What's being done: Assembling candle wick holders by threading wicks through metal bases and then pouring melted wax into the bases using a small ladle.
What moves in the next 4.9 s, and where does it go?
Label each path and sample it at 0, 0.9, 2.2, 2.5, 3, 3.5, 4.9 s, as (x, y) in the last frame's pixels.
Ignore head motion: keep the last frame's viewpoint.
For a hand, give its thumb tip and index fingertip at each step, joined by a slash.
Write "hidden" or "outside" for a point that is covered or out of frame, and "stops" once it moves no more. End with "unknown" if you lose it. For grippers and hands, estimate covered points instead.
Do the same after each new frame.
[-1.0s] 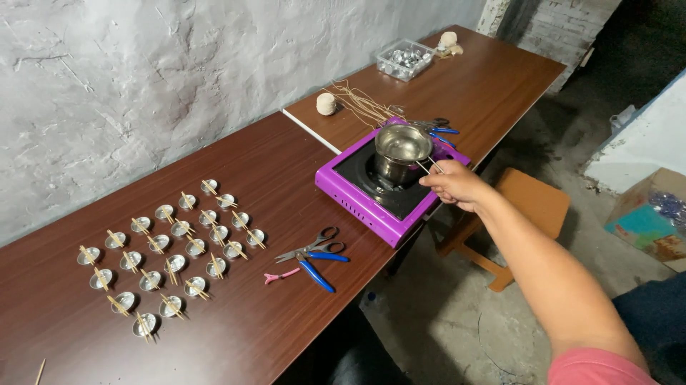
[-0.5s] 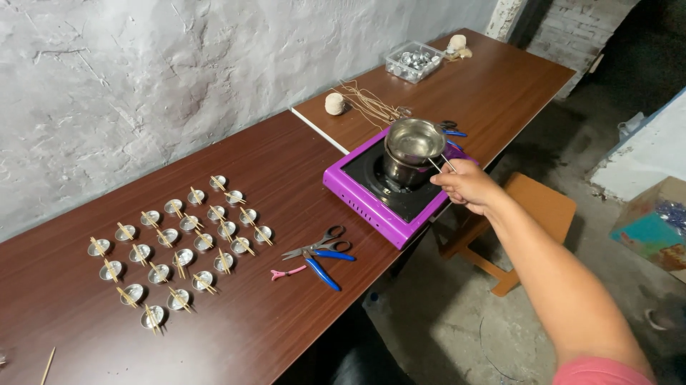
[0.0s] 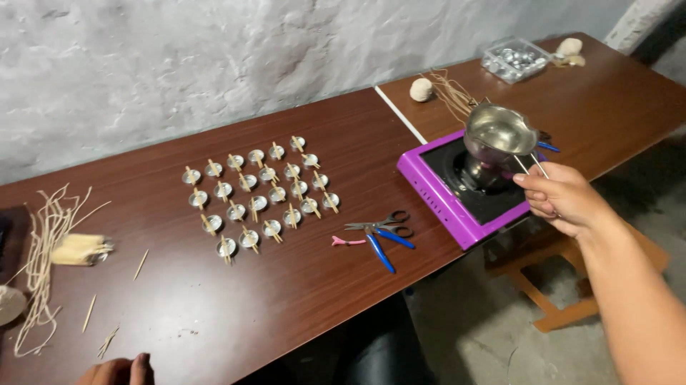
small steel melting pot with wire handle: (499, 134) (334, 125) (325, 121) stops
right hand: (517, 178)/(538, 184) (349, 156)/(358, 159) (340, 149)/(344, 152) stops

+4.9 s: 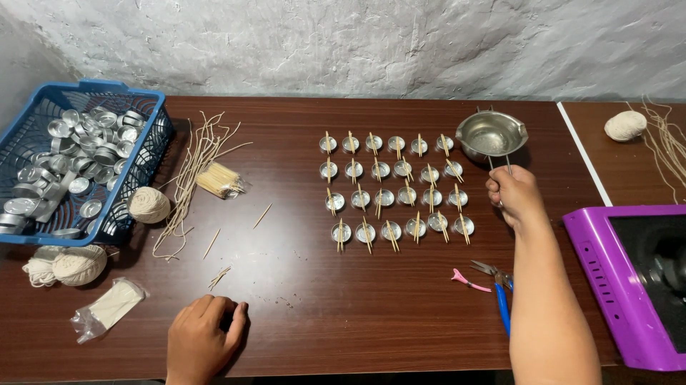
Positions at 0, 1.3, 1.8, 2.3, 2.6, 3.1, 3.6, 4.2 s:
small steel melting pot with wire handle: (491, 135) (474, 130) (472, 129) (473, 130) (473, 131) (451, 111) (447, 116) (448, 124)
right hand: (494, 174)/(495, 176) (479, 173)/(480, 173) (479, 173)/(479, 173) (480, 172)/(481, 173) (483, 169)/(485, 169) (455, 155)/(457, 157) (450, 161)/(450, 162) (449, 168)/(447, 169)

